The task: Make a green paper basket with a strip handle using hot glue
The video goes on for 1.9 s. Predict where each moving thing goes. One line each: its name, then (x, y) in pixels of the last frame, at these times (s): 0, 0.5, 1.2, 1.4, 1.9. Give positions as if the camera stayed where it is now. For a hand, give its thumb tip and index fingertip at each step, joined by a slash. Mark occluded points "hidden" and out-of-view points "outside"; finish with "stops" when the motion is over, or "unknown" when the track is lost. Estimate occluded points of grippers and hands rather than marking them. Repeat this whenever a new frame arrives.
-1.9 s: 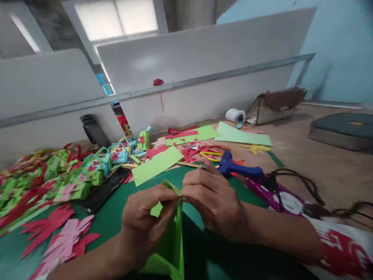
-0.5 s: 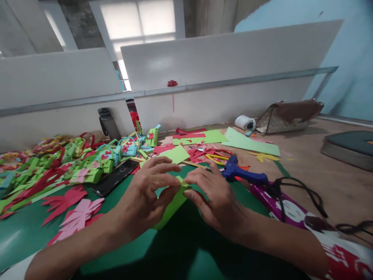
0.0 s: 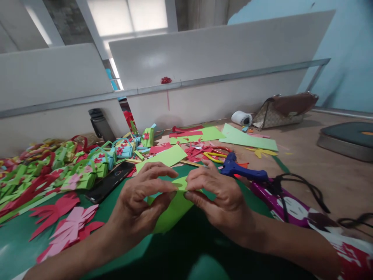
folded green paper basket: (174, 205) (176, 207) (176, 204) (176, 203) (178, 192)
right hand: (186, 190)/(187, 196) (188, 193)/(184, 201) (193, 197)/(186, 200) (192, 194)/(184, 194) (195, 193)/(182, 197)

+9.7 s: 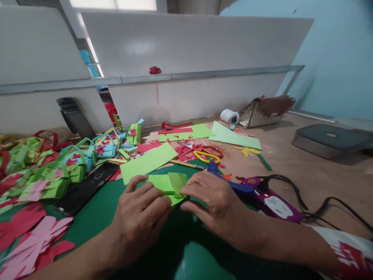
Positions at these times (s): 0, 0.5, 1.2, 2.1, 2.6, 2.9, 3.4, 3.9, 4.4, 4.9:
left hand: (169, 201)/(171, 208) (172, 201)/(173, 207) (172, 191)/(178, 201) (170, 193)/(178, 202) (173, 193)/(177, 201) (173, 193)/(178, 198) (165, 208)/(170, 216) (169, 205)/(171, 215) (167, 193)/(173, 202) (163, 190)/(171, 197)
right hand: (181, 201)/(179, 198) (183, 197)/(184, 203) (185, 196)/(182, 202) (190, 197)/(186, 206) (185, 196)/(188, 205) (182, 197)/(186, 205) (191, 206)/(184, 209) (194, 200)/(186, 204) (191, 190)/(190, 195) (191, 188)/(187, 189)

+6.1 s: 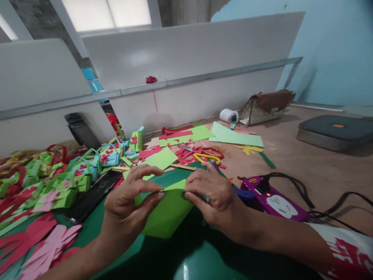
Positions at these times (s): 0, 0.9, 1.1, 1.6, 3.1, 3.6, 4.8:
folded green paper basket: (166, 208) (170, 213) (169, 213) (170, 216) (169, 224) (167, 222) (169, 215)
left hand: (160, 190)/(165, 195) (163, 204)/(176, 204) (166, 205)/(177, 210) (169, 207)/(178, 213) (170, 208)/(175, 216) (162, 205)/(175, 215) (153, 210)/(169, 219)
right hand: (186, 191)/(189, 200) (187, 202)/(178, 209) (183, 205)/(177, 210) (184, 209)/(178, 219) (178, 212)/(181, 223) (190, 205)/(183, 218) (191, 213)/(180, 216)

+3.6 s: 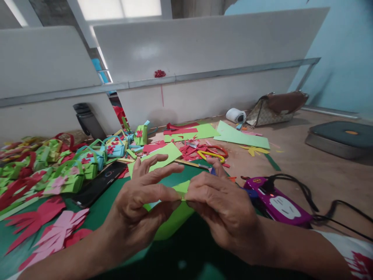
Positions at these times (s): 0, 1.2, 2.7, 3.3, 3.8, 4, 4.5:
folded green paper basket: (175, 212) (176, 206) (173, 199) (181, 195) (180, 200) (177, 206) (176, 207)
left hand: (170, 195)/(182, 206) (161, 200)/(177, 209) (161, 191)/(174, 199) (173, 195)/(178, 206) (176, 199)/(182, 208) (172, 201)/(179, 209) (171, 198)/(177, 211)
right hand: (197, 198)/(190, 209) (197, 206)/(187, 208) (195, 191)/(195, 198) (197, 197)/(188, 200) (191, 198)/(185, 204) (193, 198)/(186, 203) (189, 197)/(186, 208)

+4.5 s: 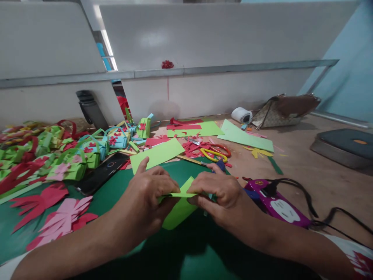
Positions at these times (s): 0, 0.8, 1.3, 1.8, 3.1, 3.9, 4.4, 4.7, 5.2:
folded green paper basket: (180, 204) (177, 209) (181, 214) (178, 224) (179, 230) (181, 227) (183, 229) (182, 227) (180, 227)
left hand: (176, 194)/(181, 207) (174, 204)/(177, 219) (181, 214)/(173, 234) (181, 208)/(192, 220) (184, 205)/(188, 216) (184, 199)/(190, 210) (182, 200)/(191, 207) (176, 200)/(183, 208) (187, 197)/(188, 200)
right hand: (193, 194)/(190, 205) (189, 205)/(186, 213) (186, 220)/(192, 227) (188, 214)/(198, 225) (189, 207)/(202, 222) (192, 199)/(195, 210) (192, 198)/(195, 209) (195, 199)/(198, 211) (195, 196)/(196, 208)

